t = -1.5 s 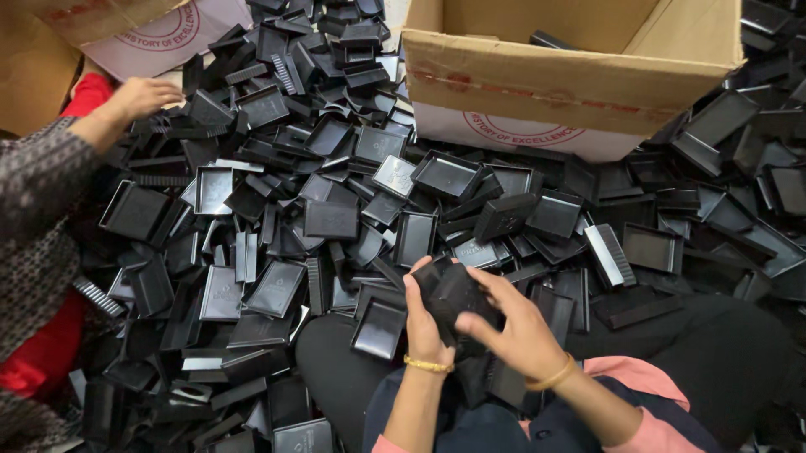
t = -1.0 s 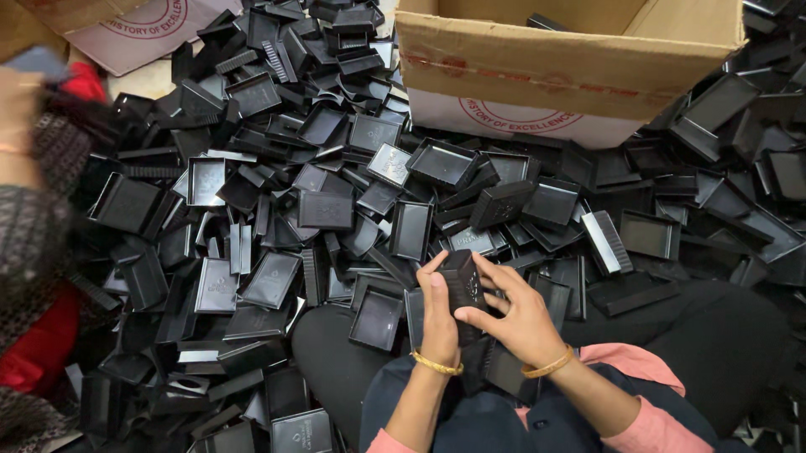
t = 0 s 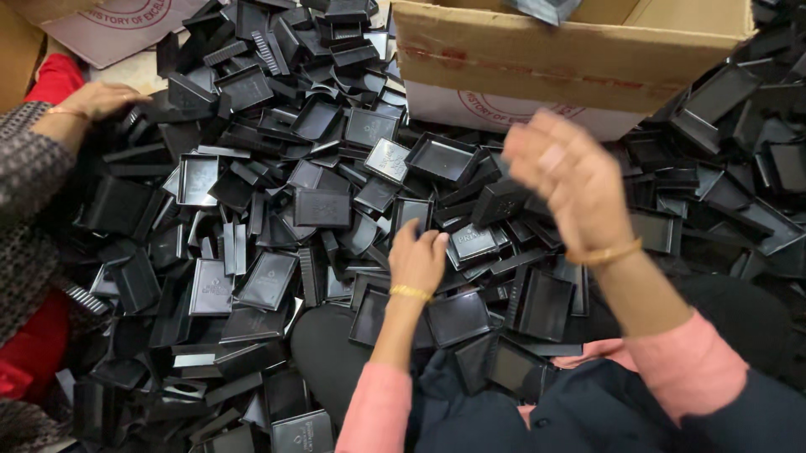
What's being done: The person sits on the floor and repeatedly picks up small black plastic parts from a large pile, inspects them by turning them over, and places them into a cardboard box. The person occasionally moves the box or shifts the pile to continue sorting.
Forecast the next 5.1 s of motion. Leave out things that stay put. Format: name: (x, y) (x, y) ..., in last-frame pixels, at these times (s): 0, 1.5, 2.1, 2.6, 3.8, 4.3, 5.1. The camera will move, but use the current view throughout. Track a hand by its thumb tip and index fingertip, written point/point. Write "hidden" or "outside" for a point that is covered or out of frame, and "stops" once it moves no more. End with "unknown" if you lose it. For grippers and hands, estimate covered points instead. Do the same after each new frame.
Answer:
black plastic case: (411, 220) (459, 282) (448, 305) (504, 1) hidden hidden hidden
ribbed black plastic case: hidden hidden hidden hidden (459, 291) (452, 312) hidden
left hand: (444, 228)/(435, 225) (416, 262)/(447, 240) (413, 270)/(403, 288) (484, 279)/(477, 266) (424, 270)/(444, 245) (396, 270)/(418, 287) (316, 201)/(292, 181)
right hand: (541, 169)/(525, 142) (465, 324)/(467, 270) (471, 324)/(471, 291) (528, 137)/(516, 129) (457, 317)/(467, 264) (465, 341)/(458, 310) (383, 211)/(350, 185)

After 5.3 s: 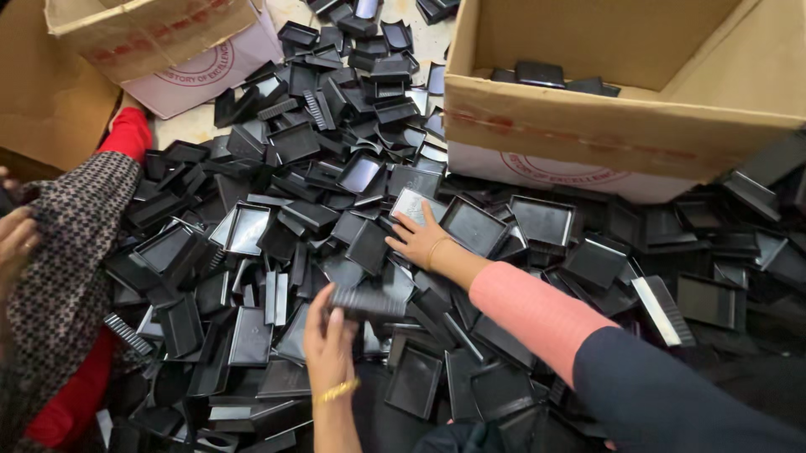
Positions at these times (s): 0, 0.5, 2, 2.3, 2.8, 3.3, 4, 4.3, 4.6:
black plastic lid: (365, 303) (411, 357) hidden hidden hidden hidden hidden hidden hidden
glossy black plastic case half: (416, 209) (451, 339) (574, 68) hidden hidden hidden hidden hidden hidden
ribbed black plastic case: hidden hidden hidden (445, 340) (482, 349) (486, 374) hidden hidden hidden
ribbed black plastic case: hidden hidden hidden hidden hidden hidden (354, 310) (424, 319) (478, 330)
left hand: (339, 298)/(329, 274) (359, 331)/(396, 305) (471, 308)/(448, 259) (427, 321)/(435, 295) (425, 318)/(456, 302) (440, 321)/(453, 335) (373, 312)/(343, 291) (411, 339)/(399, 310) (419, 332)/(437, 301)
right hand: (394, 251)/(367, 234) (467, 381)/(432, 317) (485, 320)/(479, 276) (508, 340)/(519, 303) (496, 385)/(510, 328) (497, 409)/(486, 376) (498, 266)/(497, 260) (477, 334)/(482, 309) (508, 337)/(503, 299)

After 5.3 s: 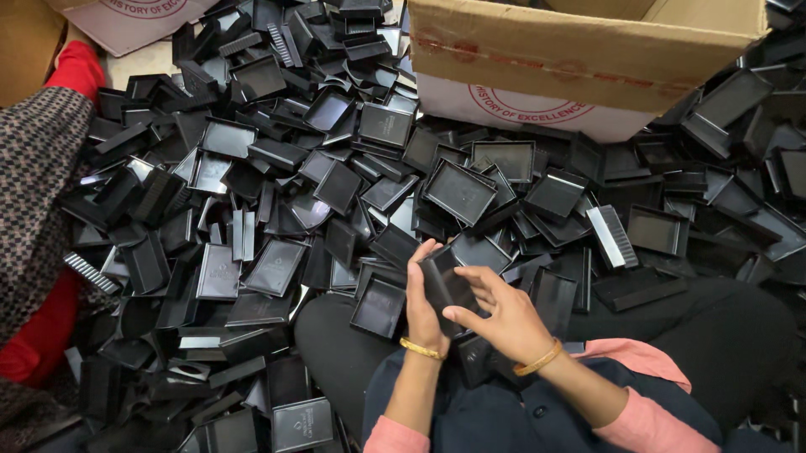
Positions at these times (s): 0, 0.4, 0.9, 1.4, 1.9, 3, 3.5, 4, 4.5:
ribbed black plastic case: (447, 287) (427, 302) (507, 33) hidden hidden hidden hidden hidden hidden
black plastic tray: (379, 307) (379, 307) (379, 307) (369, 295) (441, 269) hidden hidden hidden hidden
black plastic case half: hidden hidden hidden (468, 250) (450, 273) hidden hidden hidden hidden
black plastic tray: hidden hidden hidden hidden hidden (392, 227) (391, 269) (443, 281) (447, 278)
ribbed black plastic case half: hidden hidden hidden hidden hidden hidden (499, 249) (464, 281) (460, 280)
left hand: (408, 265)/(432, 244) (370, 262)/(401, 277) (373, 281)/(357, 273) (367, 289)/(362, 263) (412, 267)/(416, 237) (409, 229)/(375, 200) (393, 275)/(379, 225) (407, 255)/(438, 236) (416, 258)/(440, 232)
right hand: (452, 315)/(459, 274) (452, 329)/(457, 303) (520, 142)/(505, 132) (464, 278)/(483, 263) (441, 310)/(452, 257) (458, 128)/(471, 94) (513, 243)/(508, 225) (455, 321)/(471, 259) (455, 319)/(464, 264)

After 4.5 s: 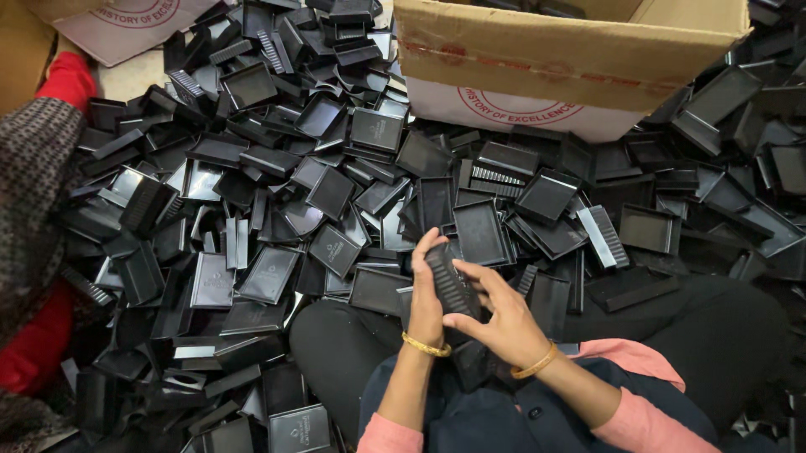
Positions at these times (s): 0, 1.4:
left hand: (411, 262)/(434, 236) (438, 280)/(432, 264)
right hand: (451, 323)/(458, 267) (509, 232)/(523, 187)

